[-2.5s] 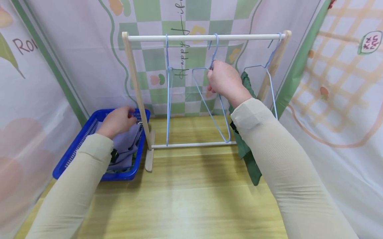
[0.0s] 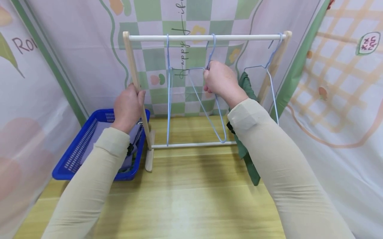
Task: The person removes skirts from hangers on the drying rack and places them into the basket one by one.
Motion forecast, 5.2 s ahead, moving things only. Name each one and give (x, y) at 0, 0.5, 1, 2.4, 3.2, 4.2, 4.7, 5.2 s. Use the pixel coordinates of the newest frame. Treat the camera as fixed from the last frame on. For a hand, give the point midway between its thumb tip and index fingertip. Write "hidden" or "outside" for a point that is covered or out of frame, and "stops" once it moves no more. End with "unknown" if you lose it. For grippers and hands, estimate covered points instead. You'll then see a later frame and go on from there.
light blue wire hanger: (209, 96) (203, 96) (193, 96) (175, 99) (167, 100) (161, 99) (164, 99) (169, 99)
light blue wire hanger: (170, 96) (170, 96) (170, 96) (170, 96) (158, 100) (154, 99) (160, 99) (160, 98)
right hand: (214, 74) (207, 74) (198, 73) (178, 78) (169, 77) (163, 75) (165, 78) (167, 73)

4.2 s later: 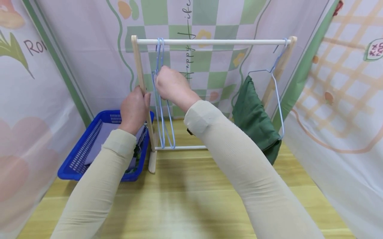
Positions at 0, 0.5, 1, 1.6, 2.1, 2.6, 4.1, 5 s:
dark green skirt: (256, 123) (256, 123) (256, 123) (256, 123) (256, 123) (256, 123) (256, 123) (248, 129)
right hand: (168, 77) (170, 80) (172, 75) (183, 68) (202, 66) (225, 63) (280, 82) (276, 81)

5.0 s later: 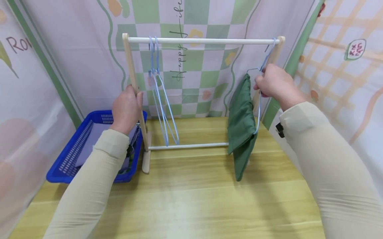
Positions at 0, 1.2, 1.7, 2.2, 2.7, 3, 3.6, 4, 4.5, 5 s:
light blue wire hanger: (256, 95) (248, 96) (245, 96) (244, 96) (235, 95) (232, 95) (230, 95) (225, 95) (218, 95) (215, 95)
dark green skirt: (242, 126) (236, 129) (234, 129) (230, 129) (225, 129) (223, 129) (219, 130) (215, 130) (210, 130) (206, 130)
right hand: (266, 79) (259, 75) (253, 76) (247, 76) (242, 76) (239, 77) (233, 77) (229, 76) (221, 75) (217, 76)

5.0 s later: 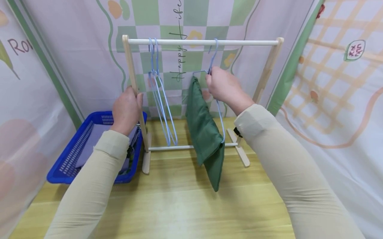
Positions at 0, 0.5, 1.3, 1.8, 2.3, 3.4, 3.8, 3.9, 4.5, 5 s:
left hand: (147, 95) (147, 95) (147, 96) (148, 95) (148, 94) (151, 112) (171, 130) (176, 133) (195, 134) (199, 137)

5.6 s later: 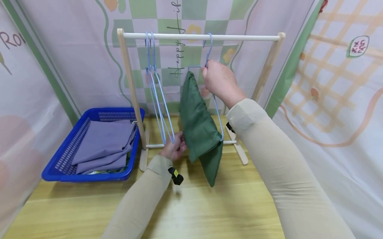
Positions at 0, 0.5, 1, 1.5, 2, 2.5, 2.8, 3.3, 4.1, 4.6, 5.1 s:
dark green skirt: (200, 126) (198, 126) (196, 126) (194, 126) (194, 127) (192, 126) (191, 126) (190, 128) (189, 129) (187, 129) (186, 129)
left hand: (192, 133) (185, 126) (182, 122) (180, 123) (180, 121) (176, 121) (175, 122) (173, 122) (168, 122) (165, 123) (160, 123)

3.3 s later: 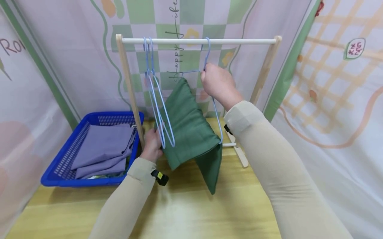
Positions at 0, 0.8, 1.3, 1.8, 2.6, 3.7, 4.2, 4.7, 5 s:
dark green skirt: (189, 131) (187, 132) (185, 132) (184, 132) (181, 132) (177, 131) (175, 131) (173, 131) (171, 133)
left hand: (172, 125) (167, 126) (164, 126) (159, 126) (151, 127) (141, 129) (137, 130) (133, 133) (129, 133)

